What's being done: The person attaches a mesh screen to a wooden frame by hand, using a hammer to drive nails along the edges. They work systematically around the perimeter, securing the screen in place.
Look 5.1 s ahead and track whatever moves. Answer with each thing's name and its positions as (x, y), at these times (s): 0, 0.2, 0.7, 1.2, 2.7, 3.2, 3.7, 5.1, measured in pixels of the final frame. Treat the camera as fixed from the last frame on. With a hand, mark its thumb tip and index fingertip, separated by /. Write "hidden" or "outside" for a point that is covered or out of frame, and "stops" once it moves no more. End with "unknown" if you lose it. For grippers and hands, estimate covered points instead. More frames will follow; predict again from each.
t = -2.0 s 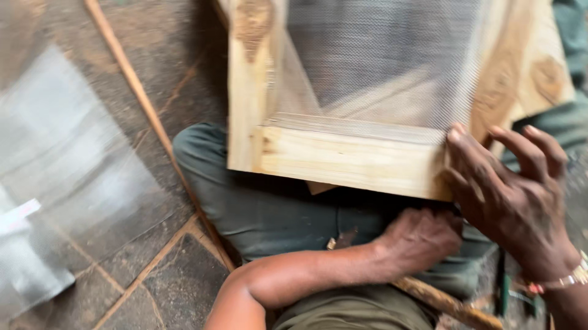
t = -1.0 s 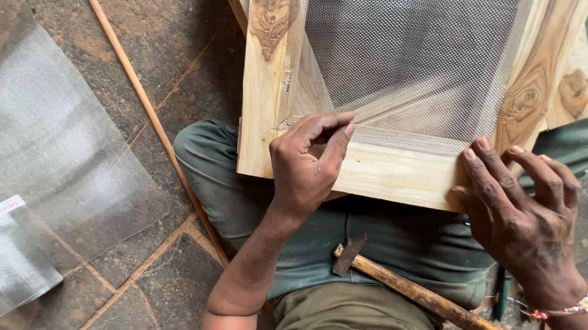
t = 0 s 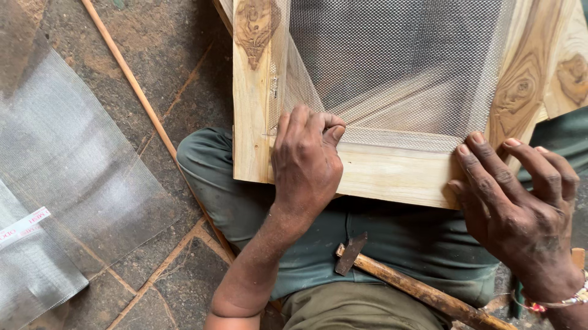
wooden frame with mesh screen: (386, 57) (387, 53) (394, 17) (394, 22) (359, 30) (368, 21) (367, 24) outside
hammer with wooden handle: (418, 290) (418, 290) (418, 290) (418, 290) (417, 158) (425, 176) (422, 164) (515, 145)
small metal nail: (345, 126) (346, 125) (342, 128) (344, 124) (335, 118) (336, 120) (348, 114) (348, 114)
left hand: (339, 127)/(334, 128) (341, 126)/(335, 127) (338, 129)/(334, 126) (337, 129)/(337, 125) (326, 122)/(322, 123) (334, 141)/(321, 120) (330, 139)/(325, 123) (342, 139)/(337, 130)
right hand: (456, 184)/(463, 149) (453, 182)/(462, 148) (381, 166)/(370, 136) (383, 177)/(375, 145) (407, 152)/(398, 127) (414, 170)/(402, 138) (416, 148)/(408, 121) (441, 136)/(390, 93)

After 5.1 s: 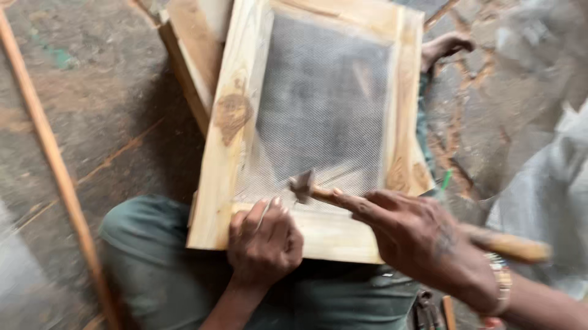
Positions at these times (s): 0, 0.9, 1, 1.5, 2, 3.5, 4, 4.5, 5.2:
wooden frame with mesh screen: (317, 119) (311, 117) (307, 118) (310, 119) (309, 120) (331, 123) (321, 125) (323, 134) (328, 136)
hammer with wooden handle: (409, 218) (384, 216) (387, 209) (366, 219) (374, 232) (399, 316) stops
small metal nail: hidden (391, 263) (391, 263) (391, 263) (391, 263) (391, 263) (384, 256) (395, 258) (320, 207)
left hand: (287, 220)/(281, 213) (288, 215)/(283, 208) (286, 215)/(281, 206) (286, 213)/(281, 207) (283, 213)/(279, 205) (335, 263)/(339, 214) (334, 266)/(334, 217) (382, 279)/(378, 261) (329, 210)/(323, 207)
right hand: (361, 214)/(327, 185) (360, 210)/(331, 190) (372, 211)/(341, 191) (352, 215)/(339, 201) (357, 215)/(348, 203) (374, 274)/(385, 250) (401, 261)/(403, 250) (403, 270)/(410, 258) (348, 234)/(347, 213)

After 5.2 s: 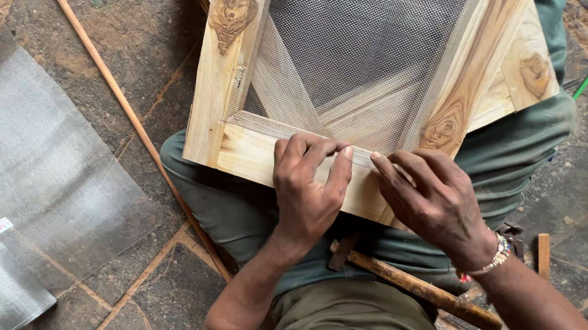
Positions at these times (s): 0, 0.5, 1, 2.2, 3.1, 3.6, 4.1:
wooden frame with mesh screen: (354, 50) (348, 54) (349, 52) (350, 37) (349, 22) (353, 19) (354, 24)
hammer with wooden handle: (413, 288) (413, 288) (413, 288) (418, 279) (442, 195) (458, 188) (432, 202)
left hand: (347, 152)/(343, 147) (347, 144)/(341, 143) (353, 151)/(347, 148) (345, 147)/(339, 145) (346, 150)/(337, 138) (344, 163)/(332, 144) (338, 162)/(336, 144)
right hand: (380, 180)/(377, 156) (381, 178)/(373, 164) (383, 176)/(376, 166) (396, 278)/(394, 260) (417, 181)/(410, 151) (442, 177)/(452, 149) (425, 180)/(423, 151)

